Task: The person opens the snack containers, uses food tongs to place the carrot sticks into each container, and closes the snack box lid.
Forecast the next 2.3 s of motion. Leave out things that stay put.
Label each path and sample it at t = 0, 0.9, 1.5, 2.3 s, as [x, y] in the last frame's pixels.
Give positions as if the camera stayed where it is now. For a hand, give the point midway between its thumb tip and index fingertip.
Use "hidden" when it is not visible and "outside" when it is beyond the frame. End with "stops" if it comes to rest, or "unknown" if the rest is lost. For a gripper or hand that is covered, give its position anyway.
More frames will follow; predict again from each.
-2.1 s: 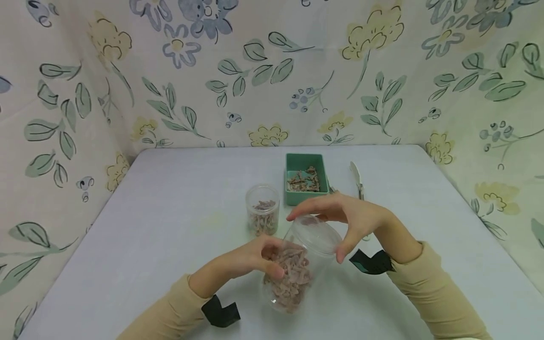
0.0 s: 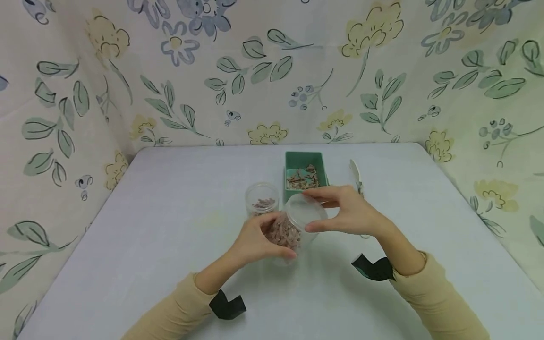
clear plastic jar of snack sticks: [291, 233] [290, 239] [292, 235] [309, 215]
clear round jar lid: [306, 212] [308, 220] [307, 213] [316, 201]
left hand: [292, 235] [290, 239] [294, 234] [309, 216]
right hand: [306, 212] [313, 210] [308, 213] [316, 204]

